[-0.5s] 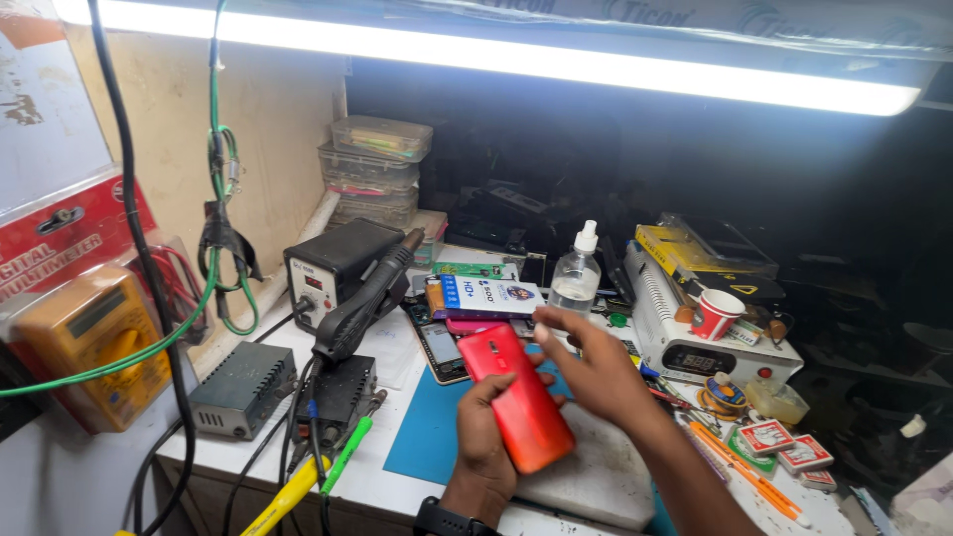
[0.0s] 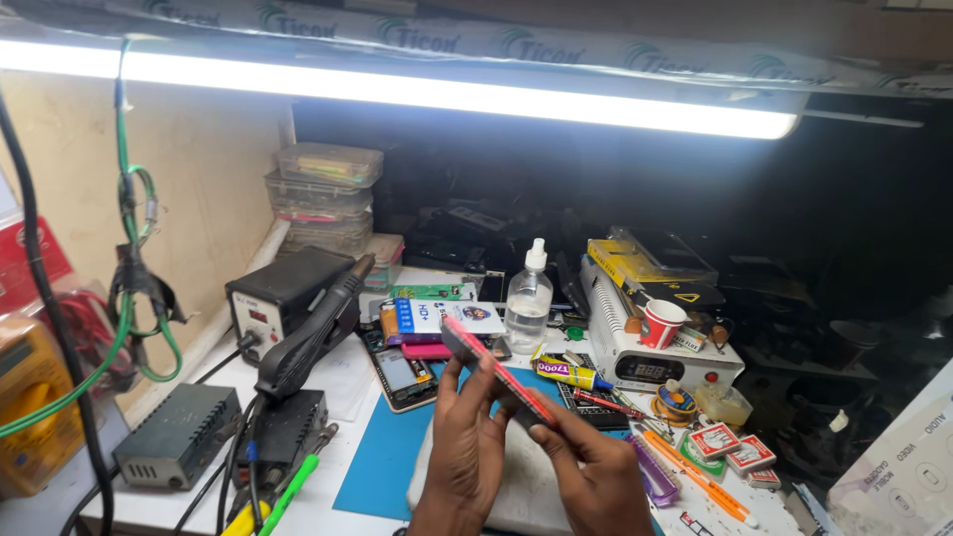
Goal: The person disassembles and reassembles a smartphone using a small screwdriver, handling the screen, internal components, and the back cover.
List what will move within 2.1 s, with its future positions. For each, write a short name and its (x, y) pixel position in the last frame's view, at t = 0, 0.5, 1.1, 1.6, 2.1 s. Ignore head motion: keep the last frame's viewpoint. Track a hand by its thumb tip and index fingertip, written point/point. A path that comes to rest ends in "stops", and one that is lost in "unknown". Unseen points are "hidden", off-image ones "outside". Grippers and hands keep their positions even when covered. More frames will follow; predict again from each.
red smartphone: (500, 381) (485, 394) (494, 407) (519, 412) (547, 420)
left hand: (472, 363)/(475, 355) (516, 387)/(509, 367) (532, 411)/(520, 389) (560, 428)/(549, 405) (565, 413)/(557, 395)
right hand: (537, 435)/(542, 393) (546, 434)/(535, 407) (512, 382)/(517, 354) (543, 351)/(531, 333) (590, 362)/(573, 356)

